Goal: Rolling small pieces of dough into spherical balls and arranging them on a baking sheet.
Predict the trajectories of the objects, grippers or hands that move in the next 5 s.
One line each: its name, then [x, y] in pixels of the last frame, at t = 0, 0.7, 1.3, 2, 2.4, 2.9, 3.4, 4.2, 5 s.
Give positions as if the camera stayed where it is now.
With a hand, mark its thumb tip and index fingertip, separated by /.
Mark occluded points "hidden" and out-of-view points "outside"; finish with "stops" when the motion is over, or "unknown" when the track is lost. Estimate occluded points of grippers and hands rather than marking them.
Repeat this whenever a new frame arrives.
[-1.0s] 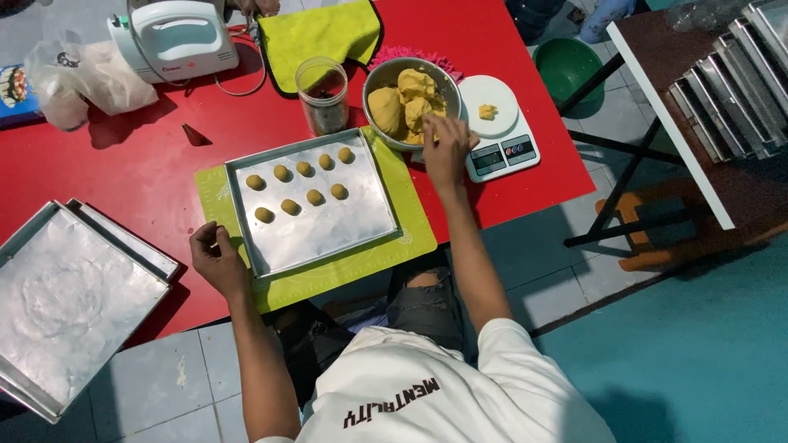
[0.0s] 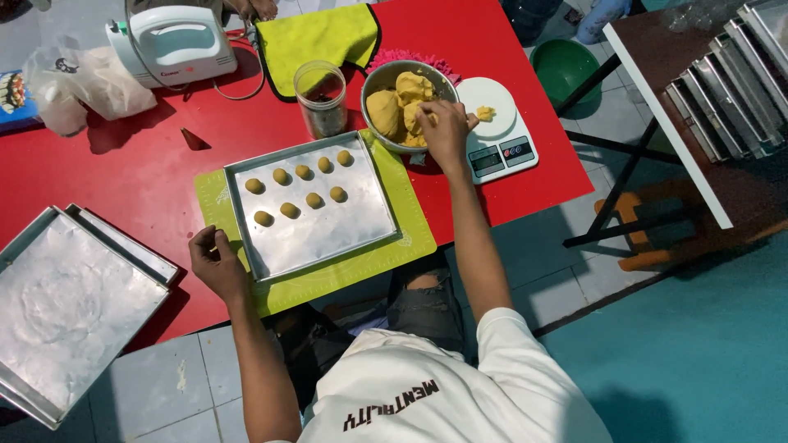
right hand: [422, 112]/[422, 107] [484, 132]/[476, 124] [373, 181]/[374, 180] [379, 177]/[377, 174] [421, 149]/[414, 141] [423, 128]/[420, 120] [417, 120]/[419, 118] [498, 119]/[490, 111] [470, 137]/[467, 131]

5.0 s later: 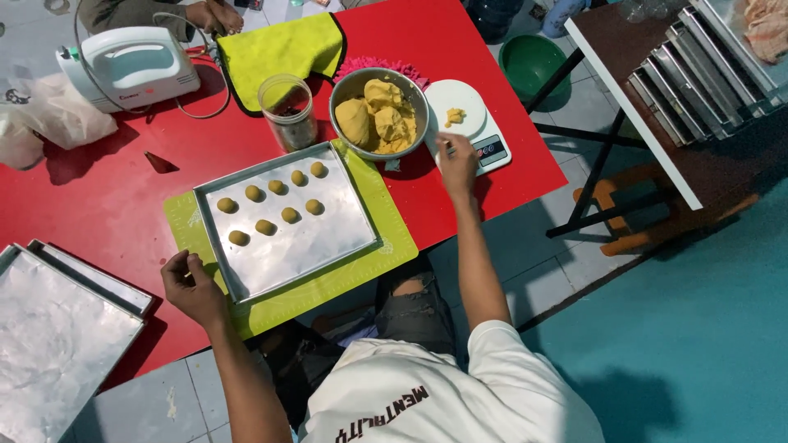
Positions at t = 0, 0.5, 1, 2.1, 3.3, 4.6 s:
small piece of yellow dough: [456, 117] [453, 115] hidden hidden [291, 269] [295, 270]
left hand: [189, 256]/[185, 254] [189, 256]/[185, 254] [190, 258]/[185, 255] [263, 227]/[283, 199] [245, 287]/[249, 195] unknown
right hand: [442, 139]/[439, 134] [446, 130]/[456, 105] [450, 113]/[450, 107] [281, 220]/[279, 165] unknown

